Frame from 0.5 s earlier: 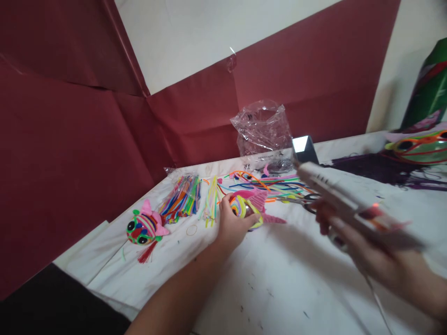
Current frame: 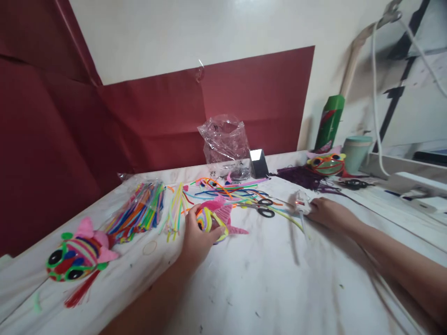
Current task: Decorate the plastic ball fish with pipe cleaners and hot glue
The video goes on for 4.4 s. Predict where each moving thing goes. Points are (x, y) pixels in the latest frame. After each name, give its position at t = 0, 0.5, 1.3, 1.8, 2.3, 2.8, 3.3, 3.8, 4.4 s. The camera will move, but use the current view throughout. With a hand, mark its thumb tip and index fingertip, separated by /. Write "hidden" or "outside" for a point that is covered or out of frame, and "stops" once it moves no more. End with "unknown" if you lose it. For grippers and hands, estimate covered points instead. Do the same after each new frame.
plastic ball fish with yellow trim and pink fins: (214, 218) (218, 217) (223, 221) (226, 222) (226, 222) (226, 226) stops
left hand: (219, 225)/(202, 205) (224, 228)/(205, 209) (228, 233)/(211, 206) (230, 234)/(215, 207) (226, 232)/(213, 210) (223, 234)/(212, 212) (226, 236)/(213, 212) (223, 238)/(213, 215) (227, 239)/(216, 214)
right hand: (309, 207)/(315, 213) (309, 202)/(313, 201) (228, 229)/(228, 213) (231, 229)/(230, 213) (233, 228)/(232, 212) (233, 232)/(232, 216) (233, 233)/(233, 215) (233, 235)/(233, 219) (233, 235)/(234, 221)

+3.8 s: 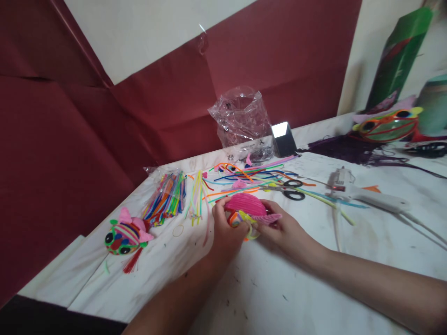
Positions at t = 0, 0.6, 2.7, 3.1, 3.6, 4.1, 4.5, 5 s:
plastic ball fish with yellow trim and pink fins: (246, 213) (247, 214) (250, 216) (236, 208) (246, 212) (251, 215) stops
left hand: (243, 223)/(231, 201) (247, 224)/(234, 200) (247, 216)/(233, 203) (223, 200)/(225, 199) (231, 206)/(230, 196) (240, 210)/(235, 199) stops
right hand: (252, 221)/(253, 204) (253, 221)/(253, 206) (256, 216)/(257, 204) (278, 189)/(266, 193) (253, 217)/(254, 200) (258, 215)/(258, 200) (256, 215)/(257, 201) (255, 217)/(256, 202)

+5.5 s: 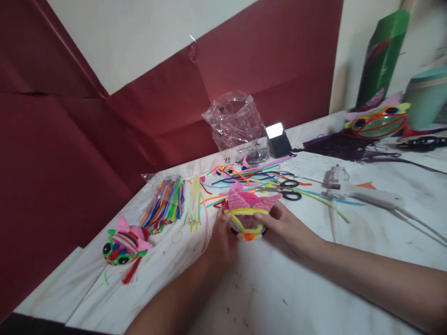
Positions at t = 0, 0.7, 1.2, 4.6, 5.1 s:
plastic ball fish with yellow trim and pink fins: (247, 217) (232, 209) (240, 215) (234, 208) (244, 212)
left hand: (232, 211)/(237, 202) (217, 205)/(227, 201) (226, 207)/(235, 206) (222, 204)/(224, 199) (229, 210)/(230, 199)
right hand: (254, 210)/(252, 201) (259, 205)/(265, 214) (254, 211)/(253, 204) unknown

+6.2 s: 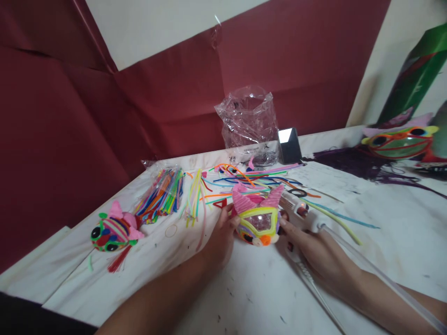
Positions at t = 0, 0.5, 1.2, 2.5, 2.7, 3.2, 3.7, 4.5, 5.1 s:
plastic ball fish with yellow trim and pink fins: (258, 221) (259, 222) (257, 222) (225, 203) (228, 206) (231, 210) stops
white hot glue gun: (302, 211) (298, 213) (298, 214) hidden (302, 227) (288, 238) stops
left hand: (241, 214)/(240, 203) (240, 217)/(240, 205) (241, 218)/(240, 205) (215, 198)/(217, 195) (222, 204)/(218, 195) (230, 210)/(221, 198) stops
right hand: (279, 219)/(267, 216) (275, 216)/(265, 207) (274, 219)/(264, 207) unknown

